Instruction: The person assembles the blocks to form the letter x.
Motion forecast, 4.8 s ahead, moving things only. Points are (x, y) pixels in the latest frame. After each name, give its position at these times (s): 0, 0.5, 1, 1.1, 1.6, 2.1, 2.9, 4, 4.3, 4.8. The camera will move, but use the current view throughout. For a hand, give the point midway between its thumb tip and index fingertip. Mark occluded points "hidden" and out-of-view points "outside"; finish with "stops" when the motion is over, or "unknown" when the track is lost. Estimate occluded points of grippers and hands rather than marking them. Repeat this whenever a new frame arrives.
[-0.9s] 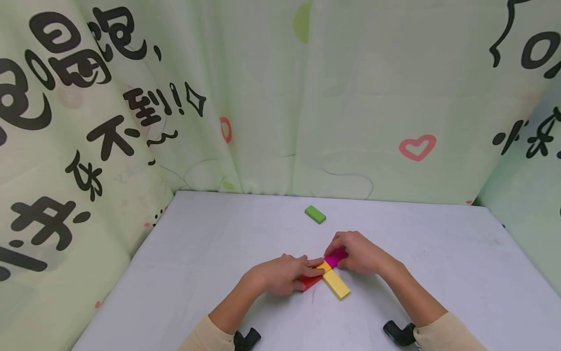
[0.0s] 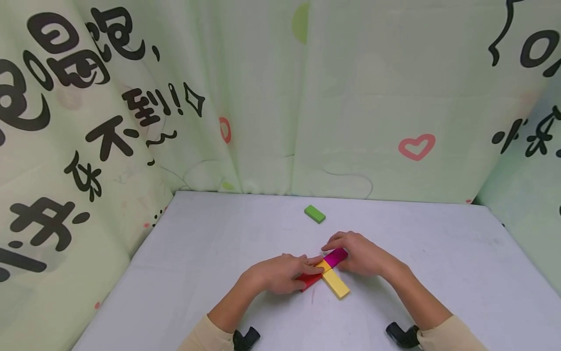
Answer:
left hand: (323, 276) (320, 272) (315, 265) (314, 264) (312, 262) (313, 256) (315, 237) (323, 212) stops
right hand: (336, 258) (338, 256) (340, 266) (340, 268) (341, 275) (340, 281) stops

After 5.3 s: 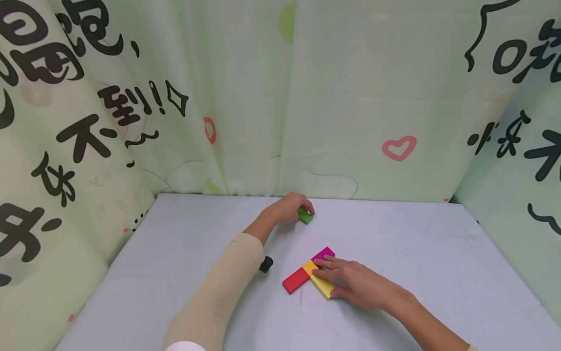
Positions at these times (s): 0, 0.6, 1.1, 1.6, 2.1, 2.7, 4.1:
green rectangular block: (304, 215) (302, 220) (300, 225) (299, 232) (298, 242) (299, 252) hidden
left hand: (312, 214) (311, 220) (310, 226) (308, 234) (307, 243) (309, 253) unknown

